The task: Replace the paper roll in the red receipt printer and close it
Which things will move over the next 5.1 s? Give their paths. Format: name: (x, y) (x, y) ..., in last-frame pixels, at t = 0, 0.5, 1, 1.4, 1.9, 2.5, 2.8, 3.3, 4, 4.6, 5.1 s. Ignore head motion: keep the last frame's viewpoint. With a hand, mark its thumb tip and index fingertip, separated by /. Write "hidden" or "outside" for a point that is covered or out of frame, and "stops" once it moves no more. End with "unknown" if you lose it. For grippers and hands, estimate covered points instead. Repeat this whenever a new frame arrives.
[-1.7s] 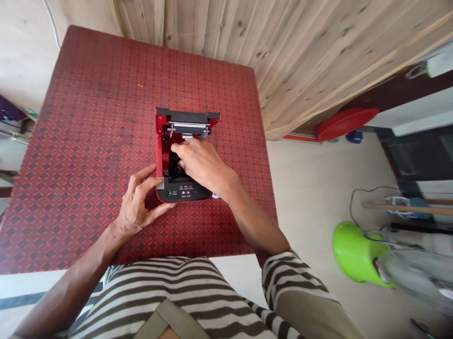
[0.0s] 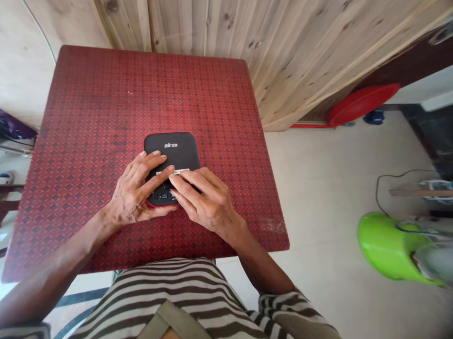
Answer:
black paper roll with white end: (210, 193) (210, 193) (210, 193) (210, 193) (210, 193) (210, 193) (210, 193) (210, 193) (210, 193) (210, 193) (188, 185)
black paper roll with white end: hidden hidden hidden hidden hidden (168, 166) (167, 163) (171, 160) (206, 157) stops
left hand: (174, 206)/(175, 170) (166, 207)/(150, 183) (166, 206)/(151, 183) (166, 206)/(152, 184) (167, 206)/(153, 186) (166, 205)/(149, 184) stops
right hand: (176, 192)/(168, 182) (209, 161)/(205, 162) (209, 162)/(205, 162) (210, 162)/(205, 162) (209, 162)/(205, 163) (177, 165)/(173, 168) (167, 154)/(160, 154) (174, 165)/(170, 160) (198, 161)/(207, 161) (205, 203)/(208, 184) (190, 200)/(180, 181)

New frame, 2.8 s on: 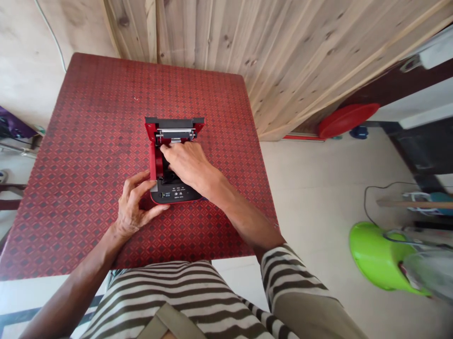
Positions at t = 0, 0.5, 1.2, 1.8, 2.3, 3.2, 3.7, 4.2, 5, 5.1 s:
black paper roll with white end: (210, 193) (210, 193) (210, 193) (210, 193) (192, 184) (171, 167) (171, 167) (175, 163) hidden hidden
black paper roll with white end: (170, 164) (176, 160) (207, 160) stops
left hand: (168, 204)/(155, 182) (168, 205)/(153, 182) (167, 202)/(155, 180) (168, 203)/(155, 180) (168, 205)/(155, 181) (169, 206)/(155, 182) (169, 205)/(156, 181) (159, 199)/(134, 147) (173, 218)/(179, 170) (174, 218)/(180, 170)
right hand: (170, 156)/(164, 156) (178, 165)/(174, 160) (199, 164)/(207, 164) (205, 204)/(208, 186) (194, 197)/(185, 179) (174, 159)/(170, 167) (177, 161)/(165, 165) (176, 179)/(171, 183) (179, 193)/(172, 194) (179, 193)/(172, 194)

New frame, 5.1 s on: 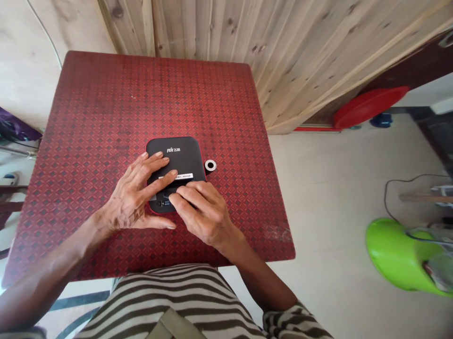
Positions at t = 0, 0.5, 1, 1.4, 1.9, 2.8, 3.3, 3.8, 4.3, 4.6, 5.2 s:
black paper roll with white end: hidden hidden hidden hidden (174, 169) (205, 170) (210, 196) stops
black paper roll with white end: (210, 167) (210, 167) (210, 167) (210, 167) (210, 167) (210, 167) (210, 167) (210, 167) (270, 213) (171, 167) (171, 171)
left hand: (173, 226)/(177, 177) (172, 220)/(165, 179) (164, 209)/(152, 192) (165, 210)/(153, 190) (165, 210)/(153, 190) (165, 211)/(152, 190) (170, 210)/(154, 187) stops
right hand: (178, 201)/(170, 201) (219, 199)/(213, 202) (205, 195)/(205, 205) (206, 195)/(206, 205) (212, 192)/(207, 194) (199, 179)/(199, 169) (205, 201)/(206, 194) (216, 178)/(216, 165) (244, 216)/(223, 192) (178, 167)/(173, 169) (178, 165)/(170, 168)

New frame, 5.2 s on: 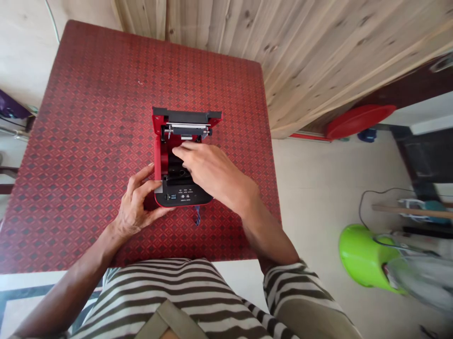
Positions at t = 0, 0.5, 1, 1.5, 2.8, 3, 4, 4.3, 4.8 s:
black paper roll with white end: (178, 164) (182, 163) hidden hidden (182, 162) (182, 162) (244, 134) (226, 151) (215, 164)
left hand: (173, 205)/(160, 180) (169, 178)/(141, 116) (179, 216)/(185, 170) (179, 207)/(185, 175) (169, 204)/(159, 184) stops
right hand: (185, 158)/(176, 162) (188, 186)/(179, 190) (190, 192)/(182, 189) (206, 190)/(205, 175) (223, 167)/(216, 166) (205, 166)/(197, 164) (230, 141)/(237, 132) (216, 152)/(224, 150) (214, 174)/(219, 159)

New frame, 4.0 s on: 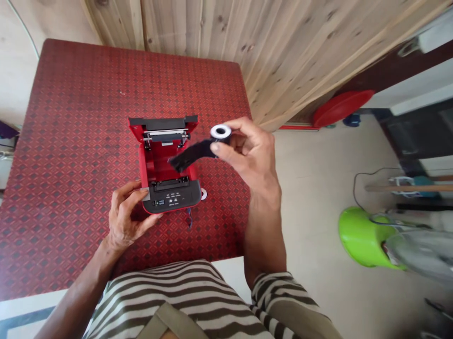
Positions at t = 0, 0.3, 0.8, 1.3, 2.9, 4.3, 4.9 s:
black paper roll with white end: (203, 194) (203, 194) (203, 194) (207, 194) (166, 170) hidden hidden
black paper roll with white end: (219, 137) (210, 153) (201, 166) stops
left hand: (161, 210)/(145, 190) (161, 209)/(146, 189) (160, 209)/(146, 188) (160, 209)/(147, 189) (141, 146)/(121, 101) (169, 219)/(168, 178) (159, 209)/(149, 193)
right hand: (209, 144)/(215, 134) (202, 154)/(210, 152) (203, 176)/(206, 161) (204, 201)/(203, 192) (166, 189)/(166, 190) (191, 203)/(188, 197) (187, 207)/(190, 201)

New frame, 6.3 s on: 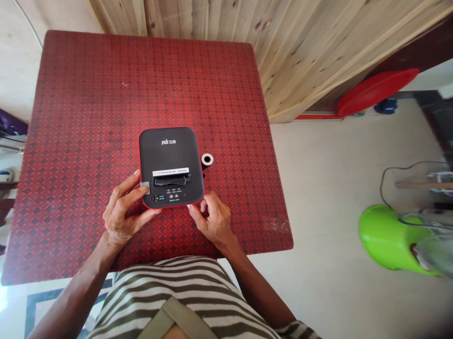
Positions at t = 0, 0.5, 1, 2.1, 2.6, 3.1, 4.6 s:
black paper roll with white end: hidden (167, 164) (164, 163) (207, 196) (207, 196) hidden hidden
black paper roll with white end: (207, 161) (207, 161) (207, 161) (207, 161) (227, 159) (166, 161) (164, 160)
left hand: (160, 204)/(145, 188) (161, 205)/(146, 188) (161, 206)/(146, 187) (162, 204)/(145, 186) (161, 204)/(146, 186) (161, 207)/(147, 187) (142, 168)/(122, 121)
right hand: (192, 204)/(194, 201) (203, 187)/(197, 179) (164, 154)/(162, 158) (218, 186)/(217, 171) (219, 174)/(221, 159) (177, 159)/(168, 162) (178, 184)/(168, 187)

